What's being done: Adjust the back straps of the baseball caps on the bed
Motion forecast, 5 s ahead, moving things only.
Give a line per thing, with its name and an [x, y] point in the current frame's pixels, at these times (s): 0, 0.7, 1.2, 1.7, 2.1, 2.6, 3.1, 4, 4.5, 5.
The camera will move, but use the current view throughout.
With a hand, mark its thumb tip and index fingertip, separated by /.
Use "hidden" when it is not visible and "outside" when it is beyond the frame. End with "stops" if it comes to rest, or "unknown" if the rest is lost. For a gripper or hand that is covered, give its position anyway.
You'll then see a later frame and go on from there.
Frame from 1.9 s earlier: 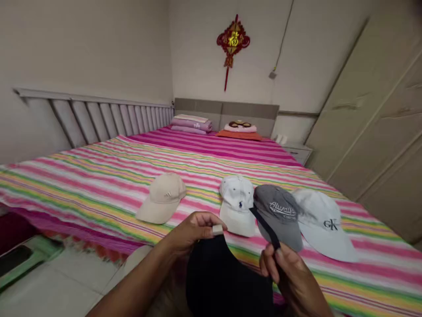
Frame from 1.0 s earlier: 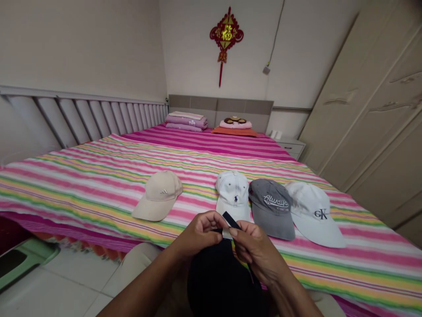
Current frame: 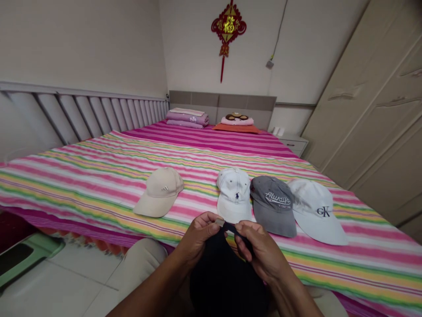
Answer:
navy baseball cap: [226, 278] [226, 280] [226, 280] [226, 281] [225, 284] [224, 284] [224, 285] [223, 288] stops
left hand: [222, 226]/[222, 223] [222, 230]/[223, 224] [223, 232]/[223, 224] [223, 232]/[222, 224] [224, 234]/[223, 227] [223, 234]/[223, 227] [223, 234]/[222, 228] [224, 236]/[222, 231] [225, 239]/[222, 233] [224, 243]/[222, 235]
right hand: [234, 222]/[239, 240] [231, 224]/[236, 241] [229, 226]/[233, 237] [230, 228]/[233, 237] [228, 227]/[233, 238] [228, 230]/[233, 240] [226, 230]/[232, 241] [226, 232]/[231, 239] [225, 238]/[231, 235] [228, 237]/[235, 236]

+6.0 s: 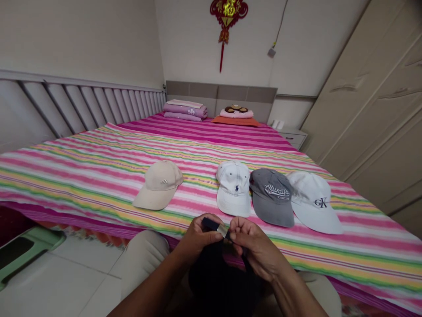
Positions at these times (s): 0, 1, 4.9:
left hand: [223, 236]/[222, 227] [218, 239]/[218, 239] unknown

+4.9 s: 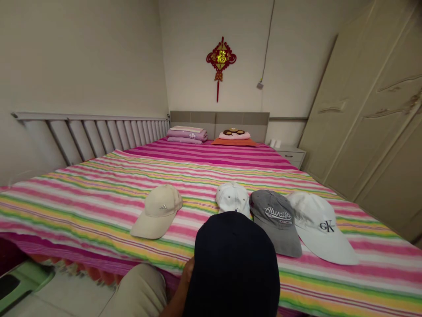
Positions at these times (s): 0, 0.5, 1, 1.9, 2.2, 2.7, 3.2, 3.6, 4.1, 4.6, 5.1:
navy baseball cap: hidden hidden hidden [198, 198] [197, 203] [197, 207] stops

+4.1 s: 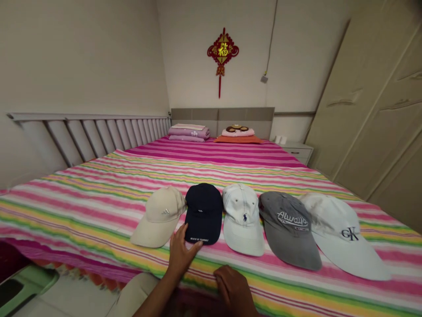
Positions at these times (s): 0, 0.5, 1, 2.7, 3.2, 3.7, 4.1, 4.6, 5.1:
beige baseball cap: [160, 217] [160, 217] [160, 217] [228, 279] [241, 310] outside outside outside outside
left hand: [198, 240]/[187, 224] [193, 240]/[187, 227] [178, 237]/[180, 230] [187, 313]/[194, 294] [188, 289]/[199, 278] [199, 293]/[213, 278] [208, 277]/[219, 270] [221, 279]/[226, 273] [228, 281]/[233, 268]
right hand: [219, 277]/[214, 278] [220, 277]/[214, 280] [220, 278]/[214, 281] [263, 268]/[249, 248] [280, 269]/[265, 248] [293, 289]/[276, 265] [305, 305]/[279, 282] [296, 316]/outside [284, 308]/[278, 305]

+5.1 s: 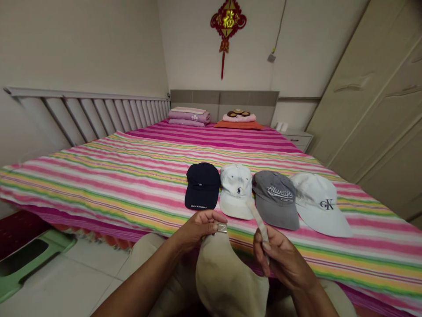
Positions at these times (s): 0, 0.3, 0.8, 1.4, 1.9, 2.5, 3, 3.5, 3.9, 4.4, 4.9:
left hand: [220, 227]/[225, 221] [229, 231]/[232, 225] [236, 240]/[233, 227] [223, 225]/[225, 223] [223, 226]/[223, 222] [225, 231]/[225, 223] [227, 235]/[227, 225] [227, 238]/[226, 225] [227, 237]/[226, 225] [230, 235]/[230, 225] [230, 236]/[229, 227]
right hand: [260, 240]/[256, 241] [240, 228]/[243, 237] [237, 226]/[243, 237] [244, 226]/[247, 241] [242, 227]/[244, 244] [238, 231]/[245, 242] [237, 230]/[244, 240] [234, 228]/[240, 237] stops

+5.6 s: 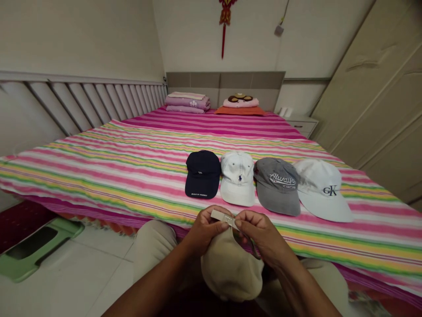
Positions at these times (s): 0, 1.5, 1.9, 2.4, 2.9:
left hand: [228, 225]/[228, 216] [223, 214]/[232, 216] [226, 213]/[231, 224] [226, 227]/[230, 225] [227, 229]/[229, 230]
right hand: [234, 220]/[238, 227] [239, 212]/[240, 220] [235, 223]/[237, 222] stops

